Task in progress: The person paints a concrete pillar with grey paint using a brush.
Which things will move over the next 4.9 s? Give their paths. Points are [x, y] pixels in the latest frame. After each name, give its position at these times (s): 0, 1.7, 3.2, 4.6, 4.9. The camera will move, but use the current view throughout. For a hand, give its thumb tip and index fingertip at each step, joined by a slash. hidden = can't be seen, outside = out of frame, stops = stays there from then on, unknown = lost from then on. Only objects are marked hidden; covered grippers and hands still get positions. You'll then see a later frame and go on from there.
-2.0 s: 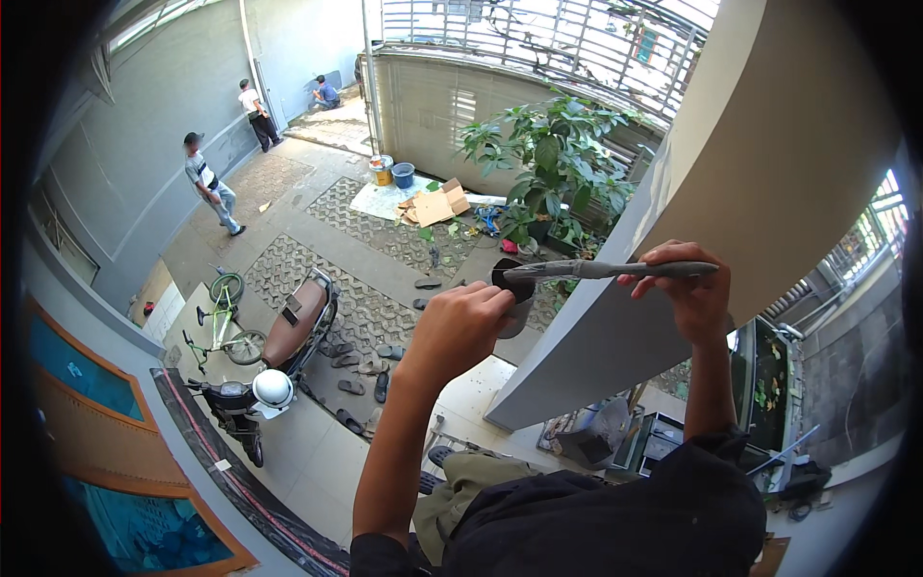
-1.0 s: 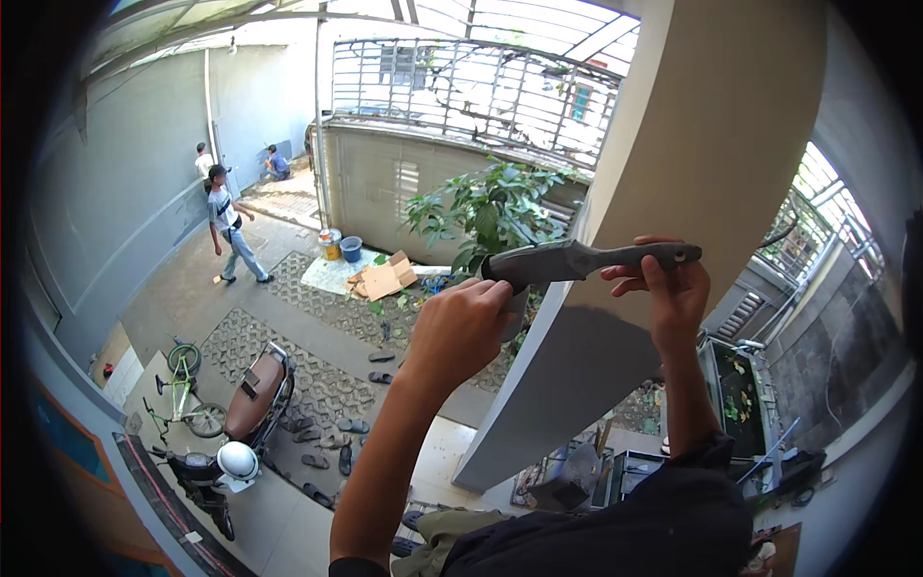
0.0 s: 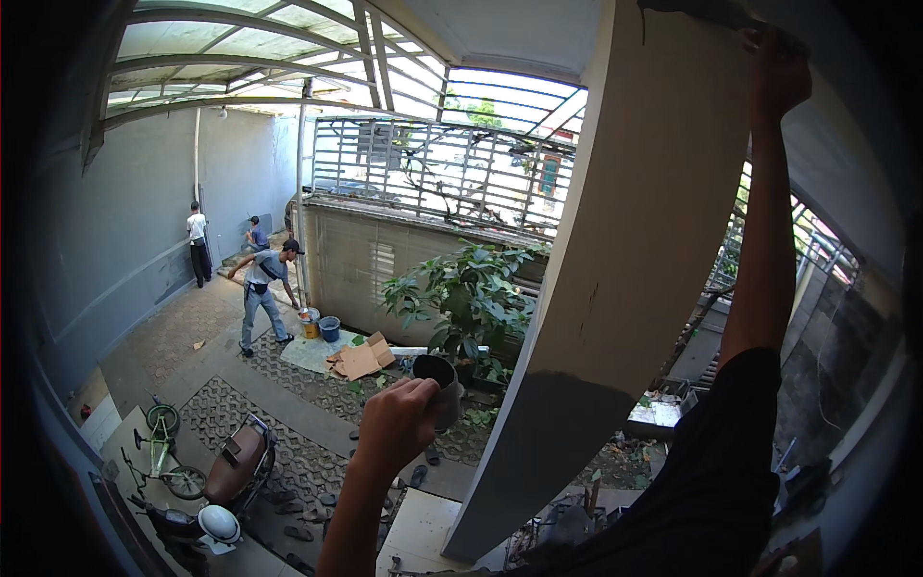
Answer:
grey paint brush: [721, 14] hidden [696, 184] [734, 116] [639, 165]
small grey paint cup: [437, 388] [396, 450] [373, 473] stops
left hand: [439, 409]/[432, 400] [397, 476]/[392, 464] [377, 491]/[369, 483] [384, 493]/[378, 486] [385, 495]/[378, 486]
right hand: [767, 28]/[761, 33] [682, 105]/[689, 92] [718, 206]/[719, 195] [732, 139]/[738, 133] [641, 225]/[640, 214]

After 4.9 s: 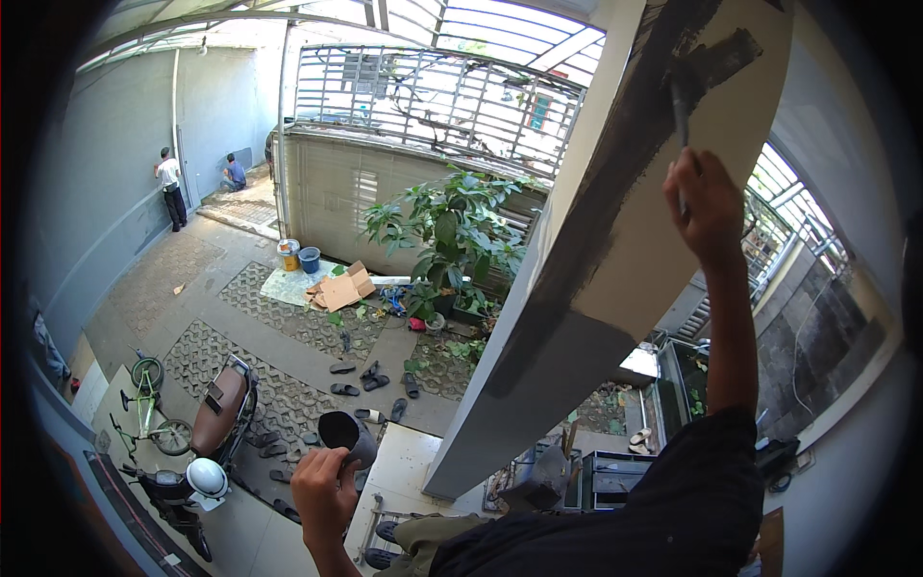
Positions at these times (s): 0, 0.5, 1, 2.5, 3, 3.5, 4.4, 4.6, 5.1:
grey paint brush: [679, 104] [759, 86] [633, 114] [650, 85] [692, 21] [493, 363] [521, 297] [479, 365] [549, 238]
small grey paint cup: [346, 439] [351, 436] [355, 435] [366, 434] [371, 437] [351, 460] stops
left hand: [352, 465]/[344, 456] [357, 463]/[349, 453] [358, 463]/[351, 454] [373, 462]/[366, 453] [382, 467]/[374, 459] [363, 491]/[357, 482] stops
right hand: [672, 174]/[675, 161] [776, 121]/[778, 116] [639, 153]/[644, 148] [672, 104]/[679, 99] [696, 55]/[697, 40] [501, 392]/[498, 387] [524, 307]/[529, 309] [483, 366]/[487, 362] [545, 248]/[550, 246]

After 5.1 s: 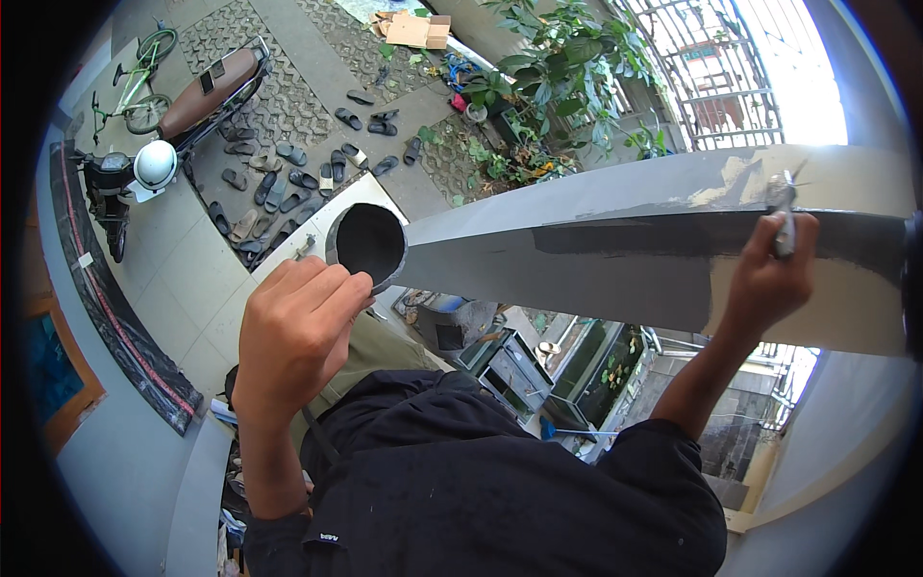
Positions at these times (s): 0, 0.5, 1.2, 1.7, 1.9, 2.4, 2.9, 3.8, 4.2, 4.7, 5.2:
grey paint brush: [785, 213] [545, 222] [531, 233] [764, 266] [577, 255] [770, 305] [512, 275] [564, 275] [619, 262] [685, 294] [732, 297]
small grey paint cup: [366, 247] [343, 250] [341, 253] [355, 248] [348, 250] [362, 248] [347, 260] [357, 263] [352, 266] [366, 263] [368, 260]
left hand: [358, 303]/[358, 291] [338, 307]/[337, 294] [334, 314]/[338, 294] [343, 306]/[345, 291] [342, 308]/[342, 292] [349, 308]/[350, 290] [338, 320]/[340, 301] [347, 323]/[348, 306] [342, 324]/[345, 310] [355, 318]/[354, 309] [352, 308]/[353, 297]
right hand: [774, 215]/[776, 218] [545, 219]/[553, 217] [535, 241]/[540, 240] [762, 312]/[760, 315] [597, 279]/[598, 276] [770, 361]/[770, 348] [519, 296]/[514, 294] [554, 307]/[547, 304] [636, 293]/[624, 293] [653, 330]/[641, 325] [738, 340]/[728, 335]

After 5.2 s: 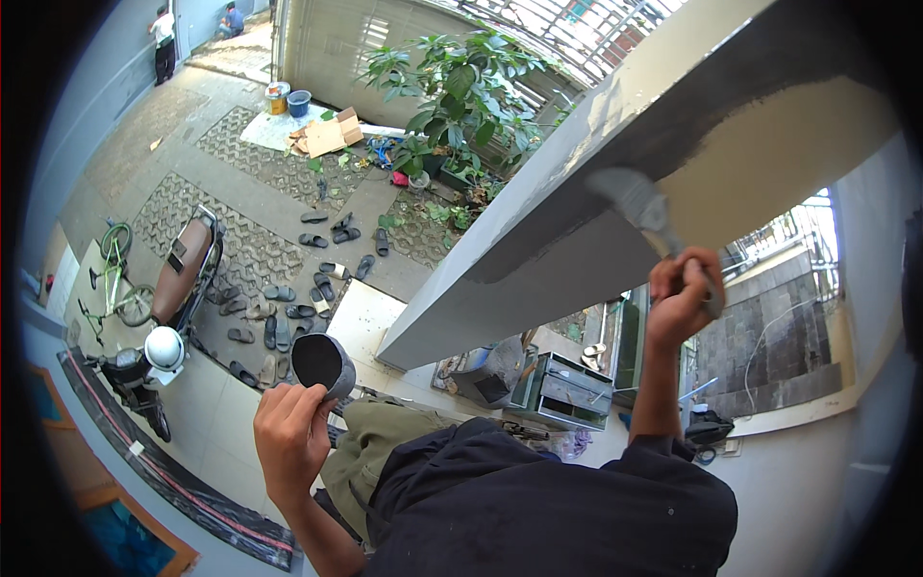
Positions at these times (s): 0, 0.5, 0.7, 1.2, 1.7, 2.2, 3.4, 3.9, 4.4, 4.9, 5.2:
grey paint brush: [656, 228] [593, 249] [530, 285] [801, 162] [618, 230] [877, 128] hidden hidden hidden hidden hidden
small grey paint cup: [323, 366] [330, 367] [327, 370] [337, 364] [351, 362] [363, 363] [374, 358] [380, 351] [376, 361] [385, 363] [385, 365]
left hand: [329, 404]/[322, 396] [331, 402]/[326, 393] [327, 405]/[320, 396] [336, 397]/[330, 388] [349, 396]/[344, 386] [362, 397]/[356, 389] [368, 392]/[365, 384] [375, 384]/[370, 375] [369, 392]/[371, 383] stops
right hand: [689, 264]/[675, 265] [586, 305]/[582, 298] [537, 317]/[533, 318] [811, 220]/[796, 212] [632, 250]/[620, 239] [887, 151]/[870, 117] unknown

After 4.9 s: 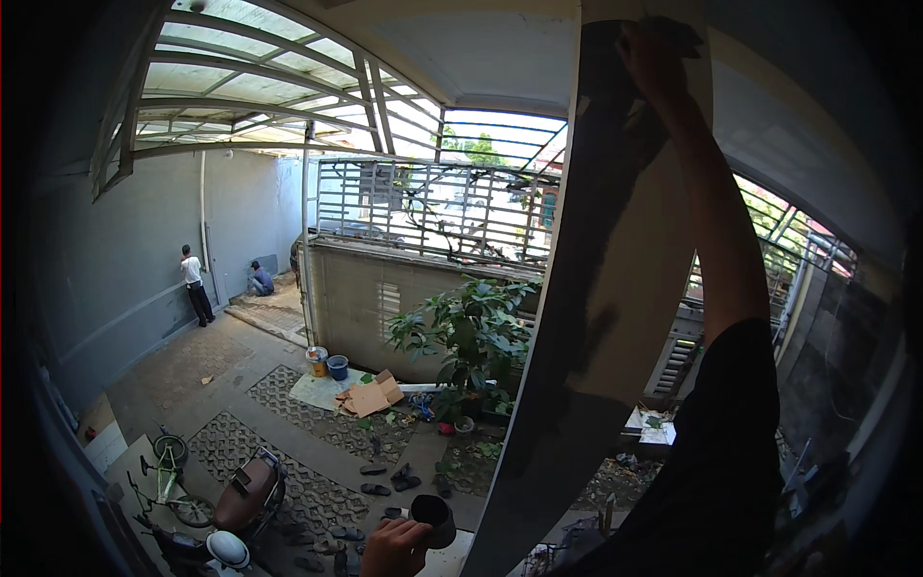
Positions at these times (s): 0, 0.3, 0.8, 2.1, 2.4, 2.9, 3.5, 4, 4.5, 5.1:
grey paint brush: [635, 32] [603, 7] [738, 61] [708, 46] [541, 66] [717, 85] [580, 59] [618, 34] [750, 77] [598, 86]
small grey paint cup: [433, 521] [433, 521] [436, 519] [431, 524] [426, 529] [429, 526] [428, 530] [422, 530] [425, 534] [421, 544]
left hand: [426, 538]/[429, 533] [426, 539]/[430, 533] [428, 537]/[436, 534] [425, 544]/[429, 538] [422, 550]/[424, 544] [424, 548]/[427, 542] [425, 553]/[424, 549] [419, 552]/[419, 548] [423, 554]/[424, 551] [420, 569]/[423, 559]
right hand: [620, 37]/[628, 28] [616, 12]/[617, 16] [762, 47]/[755, 52] [705, 61]/[712, 56] [525, 85]/[530, 76] [742, 80]/[730, 82] [569, 78]/[576, 65] [640, 28]/[630, 33] [766, 65]/[761, 68] [603, 99]/[603, 94]

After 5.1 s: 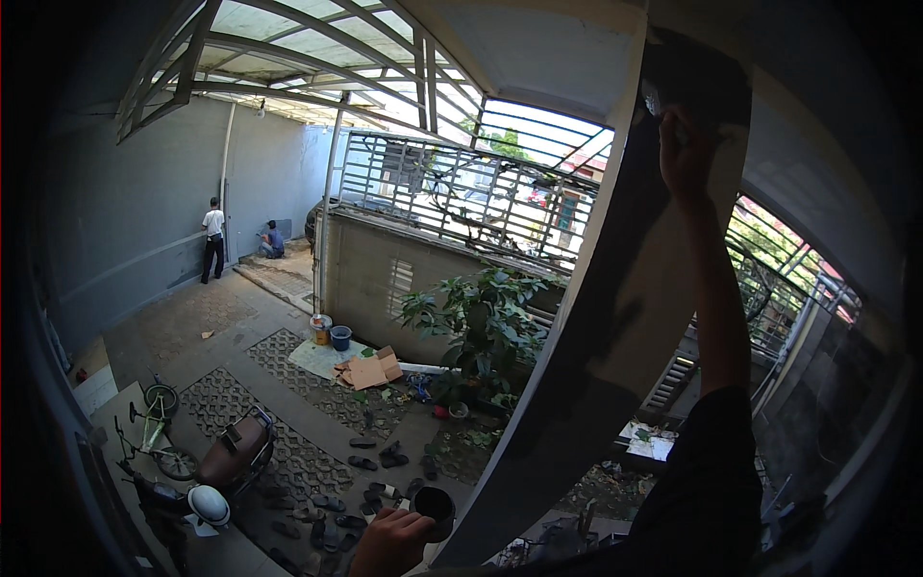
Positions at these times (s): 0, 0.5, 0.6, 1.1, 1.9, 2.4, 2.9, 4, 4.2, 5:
grey paint brush: [658, 104] [674, 108] [686, 84] [706, 142] [712, 148] [687, 125] [685, 199] [586, 349] [605, 322] [638, 229]
small grey paint cup: [433, 512] [442, 506] [442, 507] [438, 508] [444, 507] [447, 508] [445, 511] [448, 517] stops
left hand: [427, 538]/[433, 528] [433, 534]/[439, 524] [434, 535]/[440, 524] [434, 537]/[438, 526] [438, 536]/[442, 528] [439, 538]/[445, 527] [443, 539]/[442, 533] [446, 544]/[444, 537] [445, 543]/[445, 536] [455, 547]/[452, 538]
right hand: [661, 115]/[661, 111] [695, 86]/[685, 97] [703, 69]/[693, 79] [724, 134]/[713, 143] [733, 140]/[722, 140] [723, 109]/[712, 114] [715, 183]/[703, 185] [604, 377]/[600, 367] [609, 328]/[609, 322] [665, 231]/[658, 238]

